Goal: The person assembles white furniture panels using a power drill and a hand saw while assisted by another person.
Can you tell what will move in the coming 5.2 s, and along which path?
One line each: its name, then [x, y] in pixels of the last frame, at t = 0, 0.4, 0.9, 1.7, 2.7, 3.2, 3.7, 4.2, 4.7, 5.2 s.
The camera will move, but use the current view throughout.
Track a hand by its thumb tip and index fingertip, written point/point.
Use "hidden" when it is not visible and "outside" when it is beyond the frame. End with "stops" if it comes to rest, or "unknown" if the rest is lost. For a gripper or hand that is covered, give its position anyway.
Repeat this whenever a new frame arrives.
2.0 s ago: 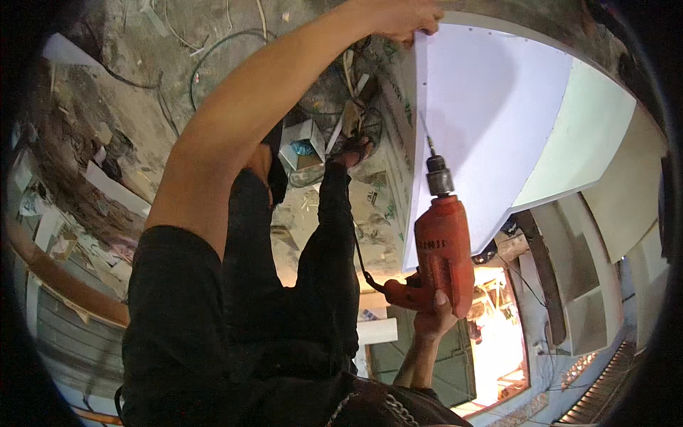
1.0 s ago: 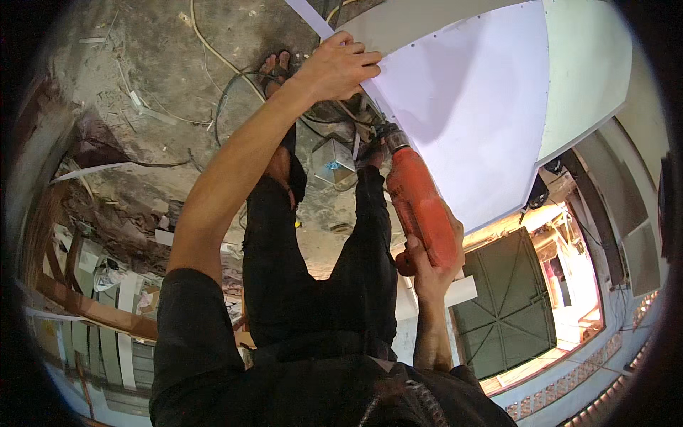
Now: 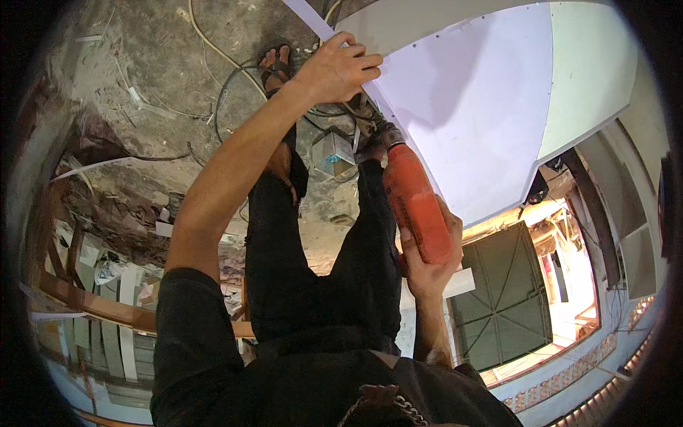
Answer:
orange power drill: [414, 199] [414, 195] [413, 188] [411, 203] [413, 234] [390, 240] [421, 251] [425, 255] [424, 236] [409, 213]
left hand: [358, 86]/[371, 74] [362, 94]/[376, 78] [372, 106]/[389, 103] [378, 107]/[386, 106] [374, 125]/[378, 123] [350, 138]/[354, 142] [408, 165]/[410, 169] [418, 174]/[422, 178] [413, 160]/[417, 164] [373, 124]/[387, 127]
right hand: [404, 231]/[437, 201] [402, 227]/[435, 198] [404, 220]/[438, 190] [397, 239]/[436, 208] [397, 266]/[424, 241] [371, 274]/[405, 241] [409, 277]/[428, 258] [417, 278]/[435, 259] [414, 258]/[440, 239] [400, 241]/[428, 216]

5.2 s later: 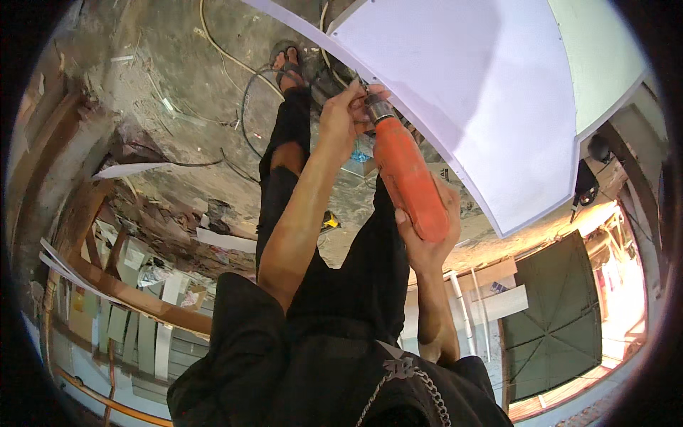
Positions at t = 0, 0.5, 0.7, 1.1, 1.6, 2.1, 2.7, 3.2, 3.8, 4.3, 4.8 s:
orange power drill: [407, 174] [401, 161] [398, 155] [398, 149] [386, 142] [384, 139] [375, 130] [377, 132] [388, 129] [385, 142] [389, 142]
left hand: [356, 82]/[378, 89] [352, 70]/[367, 66] [354, 68]/[369, 64] [357, 71]/[368, 67] [357, 74]/[369, 68] [362, 75]/[373, 68] [356, 74]/[370, 67] [360, 74]/[369, 66] [368, 74]/[374, 65] [368, 78]/[375, 72] [367, 72]/[371, 68]
right hand: [399, 210]/[432, 176] [390, 197]/[425, 162] [390, 192]/[426, 156] [387, 188]/[426, 151] [374, 182]/[414, 133] [370, 176]/[409, 133] [361, 160]/[405, 124] [359, 166]/[407, 127] [374, 155]/[423, 126] [370, 173]/[415, 138] [373, 176]/[422, 140]

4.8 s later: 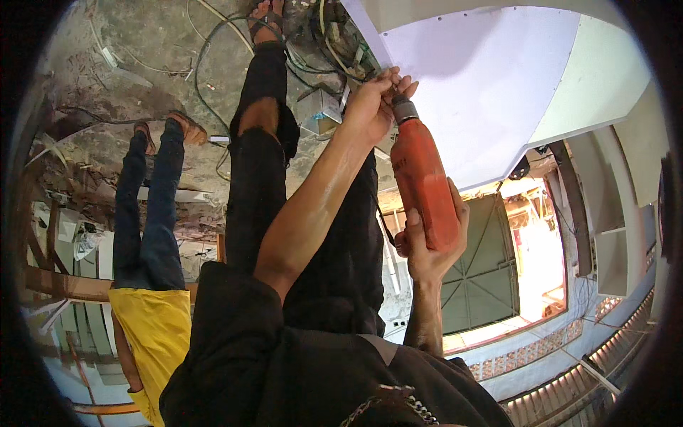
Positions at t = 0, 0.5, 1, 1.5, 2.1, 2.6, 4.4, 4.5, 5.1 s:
orange power drill: [423, 179] [425, 178] [426, 176] [426, 173] [429, 172] [440, 171] [433, 170] stops
left hand: [392, 75]/[396, 72] [386, 72]/[395, 70] [386, 70]/[396, 69] [386, 69]/[399, 69] [368, 42]/[381, 25] [372, 33]/[379, 34] [361, 40]/[391, 29] stops
right hand: [410, 211]/[448, 184] [414, 208]/[449, 181] [414, 206]/[449, 178] [414, 204]/[448, 169] [416, 203]/[449, 172] [432, 205]/[466, 181] [426, 200]/[460, 170] [425, 201]/[460, 170] [419, 200]/[454, 169]

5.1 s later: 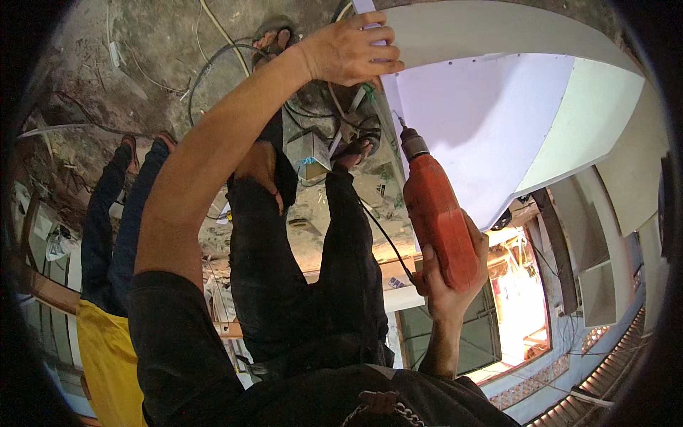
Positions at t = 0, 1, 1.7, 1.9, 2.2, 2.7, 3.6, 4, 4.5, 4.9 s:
orange power drill: [437, 217] [436, 203] [437, 201] [435, 202] [432, 204] [429, 201] [423, 199] [427, 287] [390, 277] [401, 269]
left hand: [371, 74]/[404, 68] [374, 73]/[402, 72] [374, 74]/[398, 73] [374, 73]/[399, 72] [376, 71]/[399, 70] [374, 73]/[400, 71] [377, 75]/[397, 74] [371, 90]/[400, 72] [370, 48]/[377, 13] [294, 176]/[287, 156]
right hand: [425, 250]/[462, 217] [425, 238]/[460, 198] [426, 234]/[462, 198] [421, 236]/[458, 201] [415, 236]/[456, 201] [414, 233]/[454, 199] [411, 235]/[448, 197] [414, 320]/[448, 286] [384, 296]/[405, 275] [392, 284]/[410, 270]

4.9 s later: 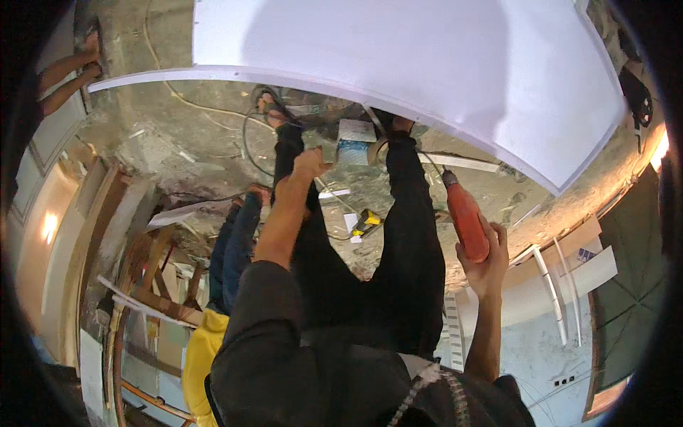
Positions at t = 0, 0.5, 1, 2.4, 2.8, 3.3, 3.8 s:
orange power drill: [465, 219] [413, 188] [321, 158] [341, 338] [326, 318] [249, 315] [144, 244]
cardboard box of blue screws: [355, 143] [343, 146] [284, 140] [143, 228] [89, 173] [39, 115] [48, 119]
left hand: [331, 167]/[319, 154] [324, 150]/[325, 151] [262, 157]/[258, 149] [164, 212]/[165, 223] [109, 160]/[106, 166] [59, 107]/[60, 111] [67, 114]/[69, 113]
right hand: [461, 249]/[481, 216] [422, 219]/[434, 182] [334, 183]/[340, 146] [337, 336]/[360, 307] [337, 323]/[350, 313] [253, 321]/[262, 309] [141, 242]/[160, 245]

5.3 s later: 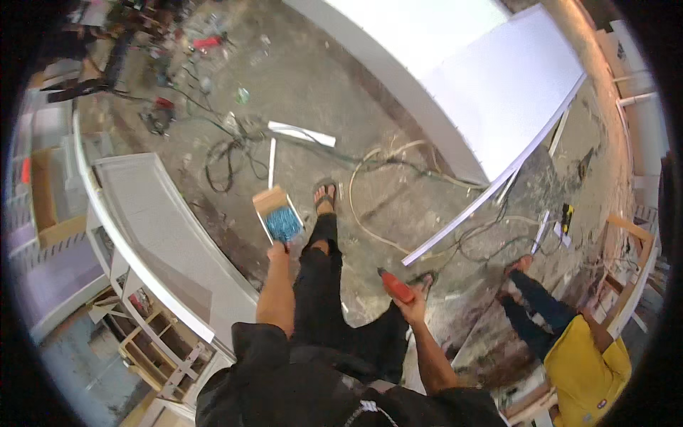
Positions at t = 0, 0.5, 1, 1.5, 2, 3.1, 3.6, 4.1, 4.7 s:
orange power drill: [397, 287] [355, 177] [361, 141] stops
cardboard box of blue screws: [280, 219] [301, 129] [308, 112] stops
small dark saw blade: hidden hidden hidden hidden hidden [342, 318] [393, 314] [381, 367] [416, 309]
left hand: [278, 238]/[282, 237] [287, 149]/[290, 151] [299, 127]/[302, 127] [280, 226]/[278, 228] [310, 287]/[308, 278] [334, 338]/[327, 318] [393, 329]/[381, 325] [391, 366]/[397, 368] [426, 308]/[431, 311]
right hand: [395, 295]/[406, 283] [357, 177]/[362, 177] [368, 140]/[368, 139] [338, 251]/[347, 247] [397, 371]/[397, 367] [397, 396]/[395, 393] [419, 362]/[420, 348] [434, 401]/[439, 378] [487, 361]/[486, 345]

